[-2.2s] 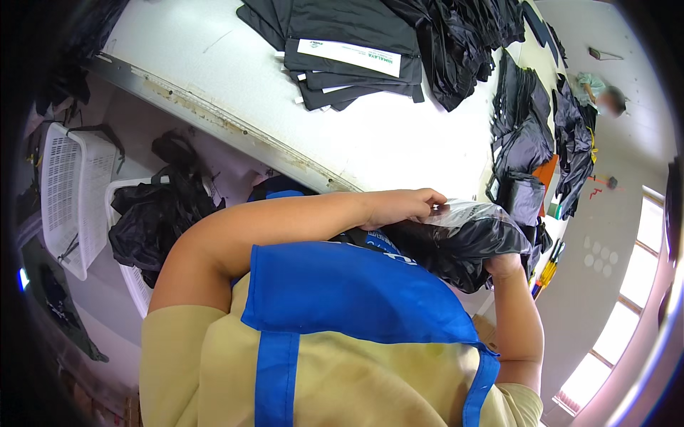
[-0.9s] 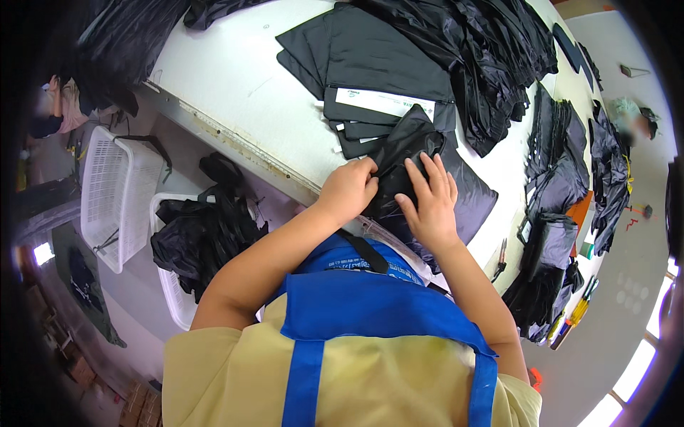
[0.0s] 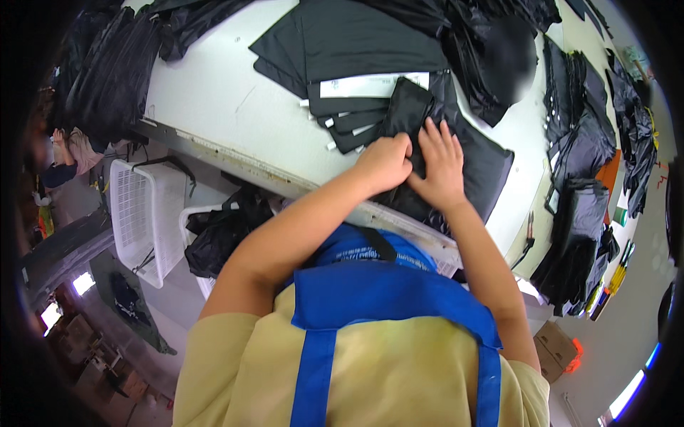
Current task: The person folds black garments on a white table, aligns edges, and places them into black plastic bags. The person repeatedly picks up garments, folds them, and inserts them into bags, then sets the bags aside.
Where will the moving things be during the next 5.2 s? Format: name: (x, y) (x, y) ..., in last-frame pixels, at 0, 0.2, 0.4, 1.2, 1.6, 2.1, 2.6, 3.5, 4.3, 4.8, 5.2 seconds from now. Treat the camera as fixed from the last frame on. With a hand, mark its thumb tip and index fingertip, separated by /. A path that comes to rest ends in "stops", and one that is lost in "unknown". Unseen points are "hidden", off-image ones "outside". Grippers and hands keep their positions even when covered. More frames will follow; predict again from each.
black HIMALAYA garment bag: (447, 165) (446, 164) (446, 165) (443, 176) (506, 242) (489, 367) hidden hidden hidden hidden hidden
black hooded rain jacket: hidden hidden hidden hidden hidden hidden hidden (236, 256) (217, 274) (142, 349) (96, 263)
left hand: (404, 163)/(403, 155) (402, 161)/(403, 156) (404, 161)/(404, 155) (383, 152)/(381, 147) (465, 290)/(475, 257) (402, 271)/(407, 256) (356, 267)/(355, 255) (250, 290)/(249, 286) (251, 300)/(232, 296) (130, 384)/(117, 380) (187, 389)/(160, 361)
right hand: (413, 170)/(424, 134) (397, 208)/(398, 192) (385, 213)/(382, 209) (413, 172)/(436, 155) (472, 278)/(511, 260) (481, 402)/(485, 394) (446, 303)/(448, 296) (319, 251)/(316, 244) (226, 281)/(218, 271) (151, 322)/(136, 283) unknown

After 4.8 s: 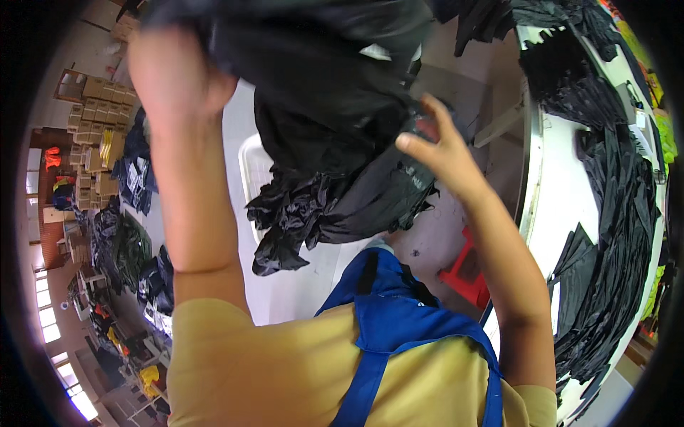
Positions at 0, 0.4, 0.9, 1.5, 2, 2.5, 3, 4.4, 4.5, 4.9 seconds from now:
black hooded rain jacket: (326, 91) (582, 162) hidden (595, 309) (599, 307) (593, 313) (578, 315) (543, 334) stops
left hand: (212, 35)/outside (532, 350)/(562, 315) unknown

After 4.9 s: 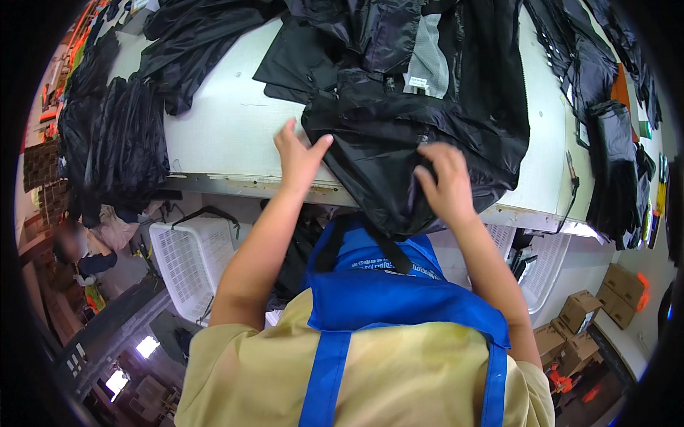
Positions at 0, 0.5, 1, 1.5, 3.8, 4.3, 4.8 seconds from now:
black hooded rain jacket: (422, 96) (414, 101) (432, 94) (440, 87) (429, 66) (427, 59) (425, 57)
left hand: (328, 133)/(300, 116) (343, 154)/(328, 124) (426, 172)/(429, 148) (411, 173)/(429, 147) (410, 174)/(413, 165) (420, 160)/(418, 142) (415, 140)/(418, 120)
right hand: (418, 172)/(421, 152) (428, 72)/(430, 80) (489, 98)/(495, 91) (475, 184)/(476, 166) (436, 145)/(442, 125) (436, 148)/(443, 132) (440, 133)/(450, 122)

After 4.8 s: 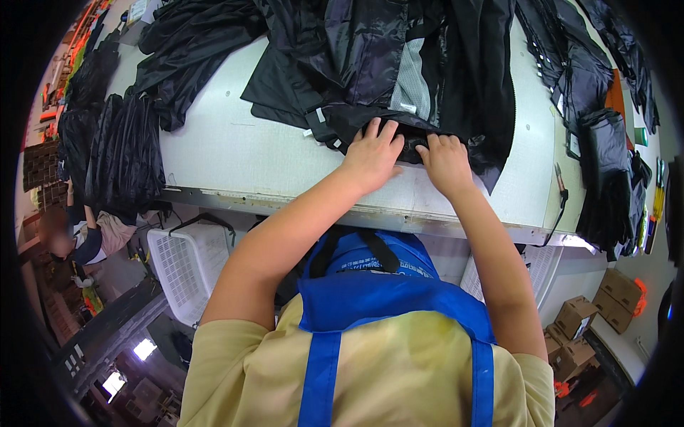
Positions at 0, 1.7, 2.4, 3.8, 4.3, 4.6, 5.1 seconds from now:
black hooded rain jacket: (406, 75) (403, 85) (408, 99) (410, 106) (404, 111) (393, 114) (388, 122)
thread snips with a cord: (559, 178) (559, 178) (559, 178) hidden (574, 171) (540, 170) (394, 174)
left hand: (395, 158)/(398, 139) (426, 188)/(430, 178) (444, 193)/(434, 183) (323, 162)/(308, 165) (307, 174)/(308, 173) (296, 190)/(301, 180) (337, 242)/(335, 239)
right hand: (421, 151)/(431, 140) (451, 187)/(457, 160) (457, 200)/(452, 171) (540, 176)/(551, 166) (566, 172)/(566, 167) (468, 167)/(462, 152) (386, 179)/(383, 157)

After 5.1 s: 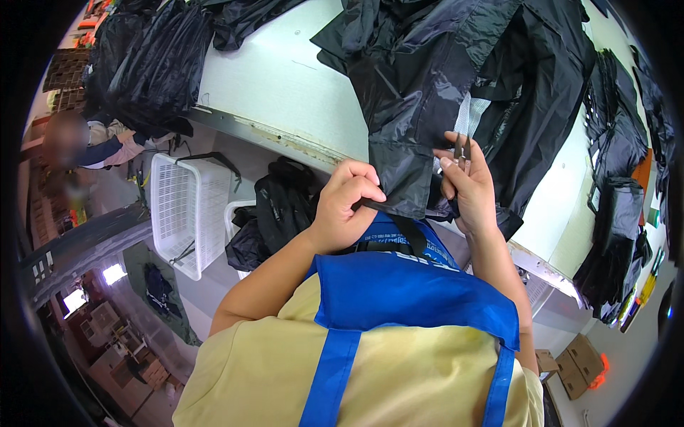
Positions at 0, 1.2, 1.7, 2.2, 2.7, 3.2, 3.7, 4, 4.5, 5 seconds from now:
black hooded rain jacket: (465, 107) (490, 140) (493, 127) (472, 107) (486, 75) (466, 68) (452, 51) (459, 58) (473, 88) (482, 89)
thread snips with a cord: (462, 153) (565, 233) (595, 227) (572, 206) hidden hidden hidden hidden (461, 64) (452, 65)
left hand: (374, 204)/(378, 199) (500, 244)/(520, 204) (493, 173)/(507, 169) (475, 227)/(489, 191) (448, 201)/(456, 177) (311, 14)/(286, 6) (349, 82)/(341, 75) (370, 105)/(356, 77) (406, 135)/(404, 111) (393, 102)/(394, 59)
right hand: (445, 158)/(446, 137) (524, 223)/(527, 212) (561, 205)/(555, 184) (541, 199)/(556, 184) (497, 170)/(509, 147) (475, 195)/(474, 180) (443, 55)/(438, 65) (455, 89)/(455, 83) (479, 120)/(469, 98) (524, 103)/(505, 83)

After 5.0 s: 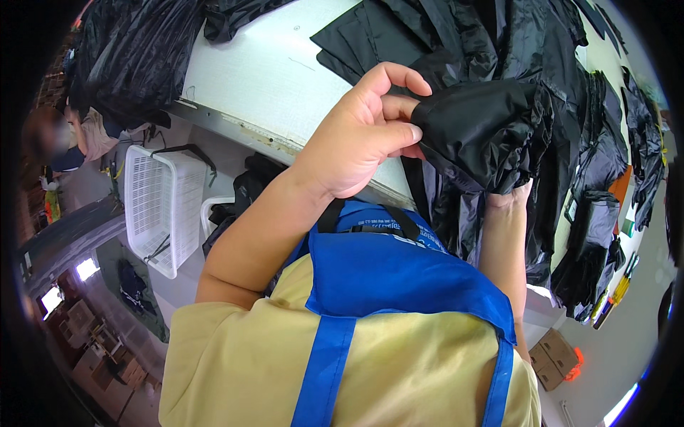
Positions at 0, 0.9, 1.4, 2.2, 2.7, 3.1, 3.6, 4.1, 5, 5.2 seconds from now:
black hooded rain jacket: (497, 123) (486, 127) (493, 130) (499, 131) (504, 130) (506, 137) (515, 150) (514, 145) (513, 110) (496, 102)
thread snips with a cord: (504, 138) (496, 136) (495, 176) (467, 155) (476, 163) (483, 169) (492, 177) (487, 170) (416, 177) (403, 179)
left hand: (419, 131)/(424, 85) (421, 117)/(412, 109) (410, 137)/(405, 111) (425, 144)/(422, 108) (423, 142)/(420, 115) (428, 150)/(438, 112) (452, 146)/(458, 102) (454, 157)/(475, 135) (366, 123)/(397, 102) (267, 119)/(283, 88)
right hand: (526, 133)/(513, 113) (465, 144)/(467, 118) (470, 180)/(486, 131) (468, 172)/(486, 153) (454, 208)/(468, 145) (516, 181)/(521, 161) (484, 192)/(509, 153) (478, 184)/(500, 147) (462, 183)/(478, 186) (409, 180)/(426, 165)

